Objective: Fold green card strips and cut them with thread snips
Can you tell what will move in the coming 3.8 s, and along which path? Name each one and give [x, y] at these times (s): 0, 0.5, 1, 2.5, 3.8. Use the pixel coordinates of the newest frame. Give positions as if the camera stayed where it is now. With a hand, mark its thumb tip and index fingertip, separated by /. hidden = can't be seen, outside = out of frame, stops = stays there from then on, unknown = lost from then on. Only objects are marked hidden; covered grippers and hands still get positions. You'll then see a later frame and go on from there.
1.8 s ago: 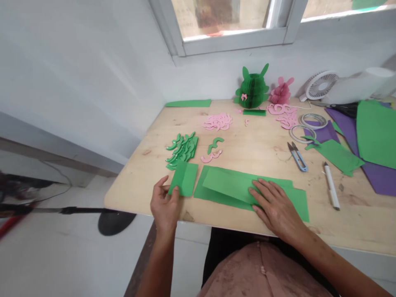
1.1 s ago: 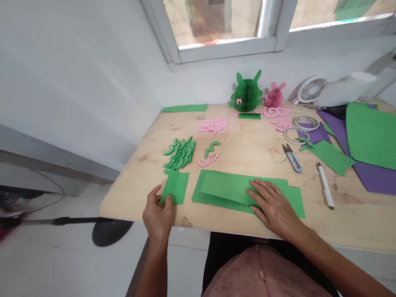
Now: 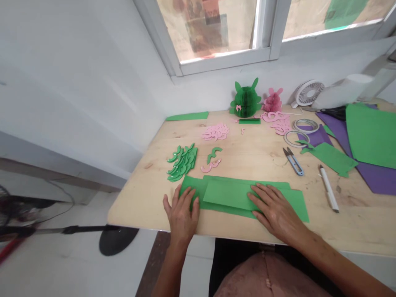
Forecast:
narrow green card strip: [254, 198] [253, 196] [247, 186] [195, 199] [190, 205]
wide green card strip: [238, 210] [238, 210] [238, 210] [256, 197] [254, 199]
left hand: [195, 200]/[196, 192] [199, 202]/[201, 192] [200, 202]/[202, 191] [184, 199]/[180, 220] [173, 196]/[172, 209]
right hand: [255, 210]/[248, 196] [257, 205]/[248, 197] [255, 195]/[245, 187] [218, 203]/[213, 192] [215, 203]/[213, 195]

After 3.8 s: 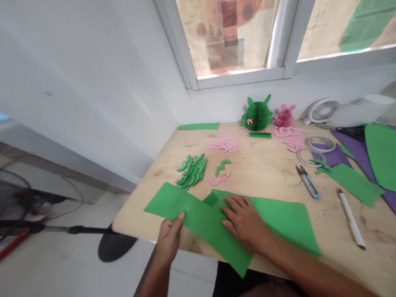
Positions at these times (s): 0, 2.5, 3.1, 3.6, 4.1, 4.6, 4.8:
small green card piece: [211, 199] [211, 199] [207, 209] [214, 211] [217, 209] stops
narrow green card strip: [198, 220] [198, 126] stops
left hand: [182, 210]/[179, 223] [195, 135]/[196, 131] [200, 215]/[200, 198] [203, 215]/[203, 203] [206, 215]/[210, 208] [209, 215]/[213, 211] [209, 216]/[213, 211]
right hand: [224, 220]/[222, 211] [221, 226]/[218, 211] [227, 223]/[222, 209] [231, 216]/[224, 204] [228, 220]/[223, 205] stops

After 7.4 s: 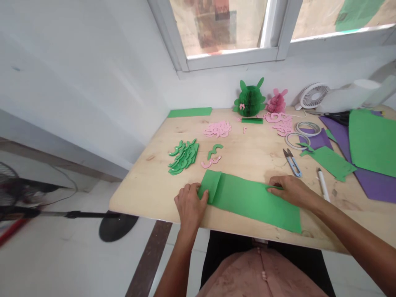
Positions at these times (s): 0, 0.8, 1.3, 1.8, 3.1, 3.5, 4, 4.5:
small green card piece: [210, 186] [211, 186] [212, 176] [213, 184] [209, 173] [209, 169] [215, 155] [226, 155]
wide green card strip: [250, 200] [250, 203] [255, 192] [226, 188] [247, 201] [241, 208] [231, 204] [237, 203]
left hand: [203, 191]/[200, 188] [204, 192]/[201, 187] [206, 183]/[201, 169] [208, 187]/[213, 186] [202, 182]/[201, 174] [196, 176]/[201, 170] [203, 160]/[205, 155] [219, 166]/[219, 161]
right hand: [271, 189]/[276, 194] [219, 177]/[225, 176] [225, 174]/[226, 173] [228, 183]/[230, 187] [227, 168]/[236, 176] [225, 166]/[237, 175] [231, 160]/[227, 167] [241, 159]/[232, 159]

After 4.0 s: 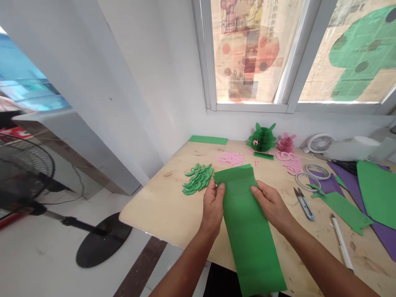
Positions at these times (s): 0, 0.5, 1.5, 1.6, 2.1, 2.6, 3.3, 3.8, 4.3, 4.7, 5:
small green card piece: [235, 181] [244, 182] [254, 194] [256, 196] [256, 200] [254, 202] [248, 195] [250, 197] [252, 198] [253, 198] [257, 193]
wide green card strip: [249, 229] [253, 229] [252, 238] [254, 240] [256, 244] [253, 246] [250, 243] [253, 240] [255, 241] [257, 241] [260, 236]
left hand: [226, 184]/[226, 180] [239, 191]/[237, 187] [247, 200]/[243, 198] [248, 202]/[244, 200] [247, 192]/[248, 193] [246, 195]/[248, 193] [244, 192]/[246, 192] [245, 194]/[247, 193] [248, 196]/[248, 195] [248, 193]/[246, 189] [252, 189]/[250, 184]
right hand: [249, 187]/[244, 194] [258, 189]/[248, 188] [266, 191]/[257, 194] [268, 189]/[260, 196] [268, 194]/[263, 205] [266, 197]/[264, 210] [267, 189]/[258, 182] [268, 192]/[261, 185] [270, 193]/[263, 186] [271, 190]/[262, 190] [271, 188]/[269, 201]

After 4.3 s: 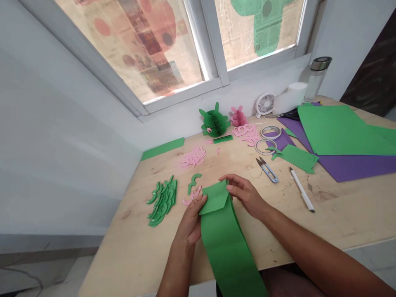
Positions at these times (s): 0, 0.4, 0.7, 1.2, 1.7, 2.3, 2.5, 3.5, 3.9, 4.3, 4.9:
small green card piece: [213, 199] [214, 198] [216, 192] [227, 172] [227, 173] [226, 174] [225, 174] [221, 175] stops
wide green card strip: [226, 246] [229, 244] [230, 238] [239, 216] [237, 214] [237, 216] [237, 217] [231, 220] [233, 219] [233, 218] [237, 217]
left hand: [211, 197]/[213, 193] [207, 196]/[208, 189] [208, 190]/[209, 183] [221, 176]/[223, 172] [219, 177]/[223, 174] [218, 177]/[221, 175] [219, 177]/[221, 175] [215, 178]/[218, 176] [215, 178]/[217, 177] [214, 178]/[216, 176] [214, 178]/[212, 177]
right hand: [225, 187]/[219, 181] [226, 183]/[221, 184] [226, 180]/[231, 191] [235, 162]/[244, 173] [235, 166]/[237, 173] [236, 169]/[233, 170] [235, 170]/[232, 172] [232, 174]/[234, 180] [231, 175]/[232, 179] [230, 177]/[233, 183] [231, 175]/[234, 181]

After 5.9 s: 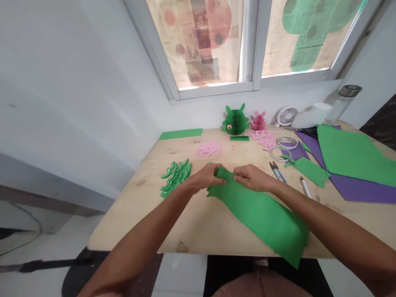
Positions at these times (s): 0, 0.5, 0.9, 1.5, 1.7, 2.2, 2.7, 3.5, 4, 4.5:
small green card piece: [220, 183] [216, 193] [212, 197] [207, 201] [205, 203] [204, 204] [204, 202] [207, 200] [209, 198] [209, 196]
wide green card strip: [260, 213] [254, 211] [251, 211] [240, 199] [239, 200] [238, 197] [236, 194] [238, 190] [239, 188] [239, 185]
blue thread snips: [277, 172] [277, 172] [277, 172] [277, 169] [276, 170] [280, 170] [297, 167] [253, 238] [247, 239] [242, 235]
left hand: [228, 185]/[229, 176] [225, 192]/[224, 187] [223, 195]/[220, 190] [214, 197]/[212, 191] [212, 199]/[210, 194] [211, 199]/[209, 193] [211, 198]/[208, 192] [214, 196]/[210, 191] [215, 194]/[212, 188] [215, 192]/[213, 184]
right hand: [235, 180]/[242, 183] [229, 185]/[236, 186] [226, 186]/[232, 188] [276, 172]/[277, 168] [273, 173]/[275, 167] [278, 173]/[279, 170] [295, 170]/[294, 166] [246, 225]/[238, 227] [240, 227]/[234, 228] [236, 222]/[231, 226]

